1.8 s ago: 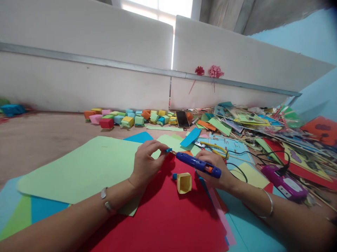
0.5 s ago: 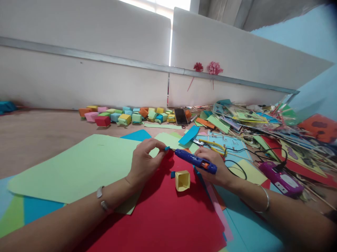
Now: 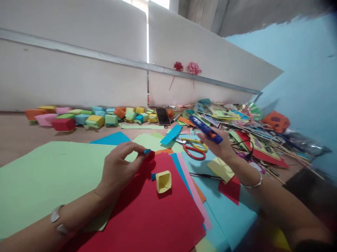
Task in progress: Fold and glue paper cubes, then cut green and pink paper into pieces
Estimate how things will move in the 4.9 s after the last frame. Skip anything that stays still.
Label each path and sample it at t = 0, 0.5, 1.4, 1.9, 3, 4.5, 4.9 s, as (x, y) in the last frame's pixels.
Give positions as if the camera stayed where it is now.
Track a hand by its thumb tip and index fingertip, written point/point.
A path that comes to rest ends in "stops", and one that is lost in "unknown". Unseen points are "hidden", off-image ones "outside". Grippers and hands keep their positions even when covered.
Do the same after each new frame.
blue hot glue gun: (206, 130) (213, 146) (218, 147) stops
red paper cube with blue tab: (149, 157) (149, 156) (148, 157) (180, 141) hidden hidden hidden
yellow paper cube with blue tab: (163, 182) (163, 182) (163, 182) (163, 182) (163, 178) (161, 171) (162, 172)
left hand: (145, 151)/(144, 155) (146, 151)/(144, 155) (143, 148)/(136, 150) (153, 162)/(146, 161) (167, 189)/(168, 176) (157, 168)/(164, 157) (155, 169)/(163, 158)
right hand: (200, 138)/(201, 141) (221, 152)/(213, 144) (145, 149)/(145, 147) (175, 129)/(178, 130) (168, 171)/(171, 179) (172, 173)/(161, 166) (172, 171)/(161, 165)

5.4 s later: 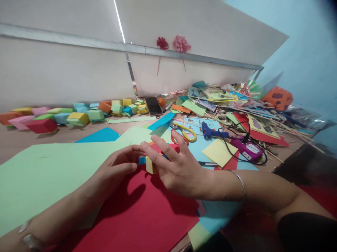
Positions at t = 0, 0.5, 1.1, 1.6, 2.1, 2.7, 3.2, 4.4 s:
yellow paper cube with blue tab: (151, 165) (151, 166) (151, 166) (151, 167) (151, 167) (150, 161) (151, 161) (143, 152)
left hand: (139, 164)/(149, 150) (140, 165)/(150, 151) (140, 166)/(149, 152) (139, 165)/(149, 152) (140, 166)/(150, 152) (139, 165)/(148, 150) (137, 166)/(146, 150) (146, 160)/(145, 148)
right hand: (158, 164)/(148, 158) (159, 164)/(145, 156) (158, 164)/(145, 157) (158, 165)/(145, 159) (159, 164)/(145, 157) (158, 161)/(150, 156) (159, 158)/(147, 152) (163, 164)/(158, 149)

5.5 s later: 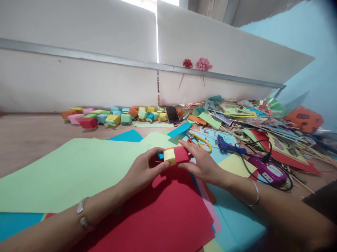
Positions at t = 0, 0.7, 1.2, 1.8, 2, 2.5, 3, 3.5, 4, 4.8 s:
red paper cube with blue tab: (181, 155) (181, 155) (180, 160) (182, 161) (181, 161) (181, 160) (176, 162) (180, 162) (184, 151) (183, 157)
yellow paper cube with blue tab: (170, 156) (170, 157) (170, 161) (170, 160) (168, 157) (169, 158) (166, 163) (170, 164) (175, 152) (176, 159)
left hand: (170, 161)/(168, 155) (171, 163)/(169, 153) (172, 160)/(169, 160) (172, 166)/(170, 148) (170, 162)/(167, 146) (173, 161)/(176, 149) (169, 156)/(177, 151) (176, 179)/(171, 145) (166, 169)/(173, 156) (169, 177)/(175, 169)
right hand: (179, 163)/(175, 141) (179, 162)/(174, 144) (180, 170)/(172, 145) (174, 171)/(171, 150) (174, 172)/(170, 152) (173, 170)/(171, 152) (171, 173)/(170, 151) (173, 172)/(173, 147) (175, 159)/(176, 149) (177, 159)/(178, 142)

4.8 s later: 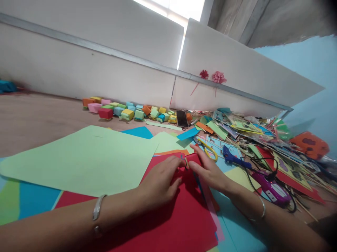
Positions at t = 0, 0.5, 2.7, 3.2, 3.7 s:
red paper cube with blue tab: (192, 161) (200, 148) (93, 110) stops
yellow paper cube with blue tab: (186, 162) (196, 151) hidden hidden hidden
left hand: (178, 178)/(184, 170) (182, 180)/(183, 183) unknown
right hand: (189, 161)/(188, 146) (198, 145)/(192, 146) (99, 101)/(105, 98) (150, 109)/(150, 109) (167, 130)/(164, 132)

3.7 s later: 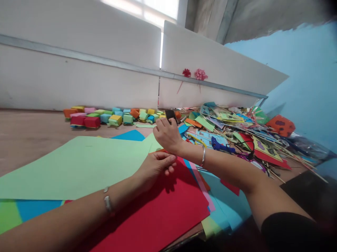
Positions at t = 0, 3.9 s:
left hand: (180, 157)/(175, 164) (192, 231)/(185, 218)

